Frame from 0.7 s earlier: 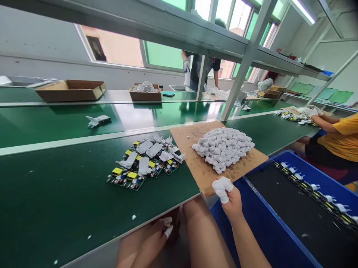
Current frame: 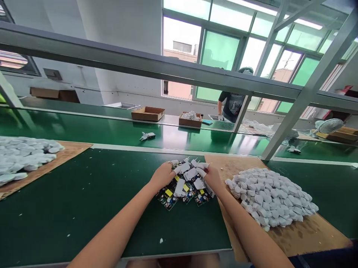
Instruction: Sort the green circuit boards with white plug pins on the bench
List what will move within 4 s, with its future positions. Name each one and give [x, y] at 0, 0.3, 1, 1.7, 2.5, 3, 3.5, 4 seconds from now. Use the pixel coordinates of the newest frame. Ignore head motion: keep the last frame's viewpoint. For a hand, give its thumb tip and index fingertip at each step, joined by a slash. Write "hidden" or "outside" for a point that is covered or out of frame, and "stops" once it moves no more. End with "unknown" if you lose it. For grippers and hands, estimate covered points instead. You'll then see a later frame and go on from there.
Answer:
left hand: [174, 168]/[175, 167] [172, 173]/[172, 173] [175, 172]/[174, 166] [174, 168]/[173, 167] [174, 164]/[175, 158] [172, 162]/[171, 157] [164, 167]/[167, 158] unknown
right hand: [196, 165]/[195, 165] [193, 170]/[192, 173] [194, 169]/[191, 169] [194, 171]/[191, 168] [195, 171]/[193, 170] [200, 167]/[199, 164] [200, 170]/[198, 168] [196, 186]/[195, 185]

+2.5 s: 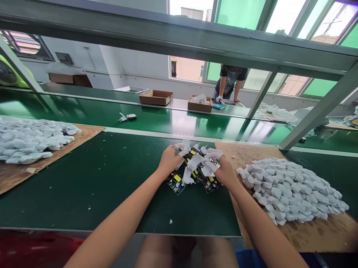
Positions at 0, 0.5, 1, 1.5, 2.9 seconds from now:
single circuit board with white plug: hidden hidden hidden [198, 169] [211, 160]
left hand: [183, 151]/[184, 145] [181, 149]/[180, 144] [173, 154]/[176, 145] unknown
right hand: [205, 160]/[204, 159] [211, 156]/[210, 152] [210, 159]/[209, 157] [206, 174]/[205, 173] [202, 164]/[203, 163]

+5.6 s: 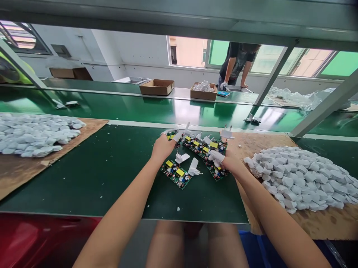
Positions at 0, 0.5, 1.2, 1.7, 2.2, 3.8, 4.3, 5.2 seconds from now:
green circuit board with white plug: [169, 167] [172, 170] [179, 178] [176, 165] [185, 151] [192, 154] [194, 156] [185, 143]
green circuit board with white plug: [182, 177] [183, 177] [193, 184] [186, 174] [198, 156] [206, 157] [208, 157] [218, 147]
single circuit board with white plug: [218, 147] [195, 157] stops
left hand: [180, 135]/[173, 139] [172, 173]/[170, 166] [183, 177]/[180, 165] [185, 162]/[184, 159] [189, 138]/[188, 137] [200, 146]/[196, 143] [198, 145]/[200, 148] [182, 133]/[186, 137]
right hand: [207, 152]/[210, 161] [213, 153]/[210, 153] [208, 156]/[207, 159] [213, 152]/[212, 155] [200, 163]/[207, 167] [205, 158]/[204, 159] [208, 163]/[205, 156] [217, 149]/[221, 155]

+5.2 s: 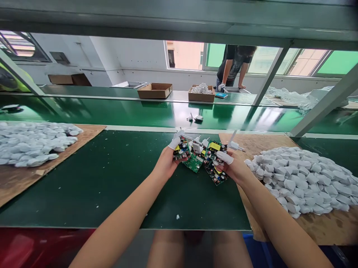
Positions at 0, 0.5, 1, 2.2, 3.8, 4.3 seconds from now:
green circuit board with white plug: [181, 150] [165, 142] [165, 154] stops
green circuit board with white plug: [215, 152] [190, 192] stops
strip of circuit boards with white plugs: hidden [196, 152] [199, 153] [197, 144] [199, 148] [199, 153]
left hand: [180, 137]/[184, 141] [172, 141]/[170, 132] [192, 168]/[197, 165] [178, 137]/[182, 141] unknown
right hand: [215, 153]/[220, 159] [216, 154]/[215, 153] [205, 163]/[212, 157] [212, 154]/[208, 148] [220, 146]/[220, 157] [212, 153]/[213, 160]

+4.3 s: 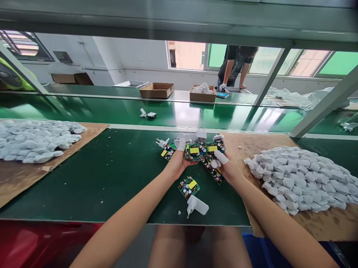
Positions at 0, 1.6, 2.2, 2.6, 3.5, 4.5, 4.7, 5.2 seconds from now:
green circuit board with white plug: [190, 188] [190, 188] [199, 174] [199, 171] stops
strip of circuit boards with white plugs: [214, 170] [211, 162] [214, 157] [220, 152] [206, 148] stops
strip of circuit boards with white plugs: [200, 151] [193, 155] [192, 151] [192, 151] hidden hidden hidden hidden
left hand: [191, 139]/[195, 143] [197, 171]/[198, 147] [196, 167]/[197, 149] [184, 138]/[184, 136] [190, 142]/[191, 143] [192, 146]/[190, 140] [192, 146]/[190, 142] [183, 139]/[189, 139]
right hand: [213, 151]/[214, 158] [215, 172]/[222, 172] [220, 167]/[225, 166] [233, 158]/[236, 158] [219, 145]/[221, 153] [214, 152]/[219, 157] [214, 150]/[218, 156] [220, 148]/[220, 156]

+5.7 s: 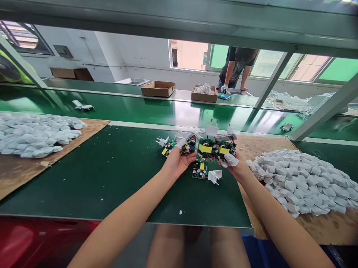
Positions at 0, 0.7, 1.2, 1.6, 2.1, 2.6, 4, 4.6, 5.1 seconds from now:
strip of circuit boards with white plugs: [215, 150] [204, 159] [203, 161] [202, 161] [200, 162] [189, 154] [198, 153] [185, 143] [151, 132]
left hand: [187, 139]/[192, 140] [201, 149]/[200, 142] [198, 147]/[204, 142] [196, 146]/[199, 142] [194, 146]/[196, 142] [187, 142]/[191, 139] [195, 145]/[201, 144] [178, 136]/[185, 132] [156, 131]/[153, 130]
right hand: [224, 153]/[222, 155] [211, 160]/[211, 161] [214, 161]/[208, 165] [210, 164]/[208, 164] [204, 170]/[208, 169] [210, 156]/[216, 162] [221, 151]/[219, 141] [217, 156]/[214, 144] [219, 154]/[217, 148]

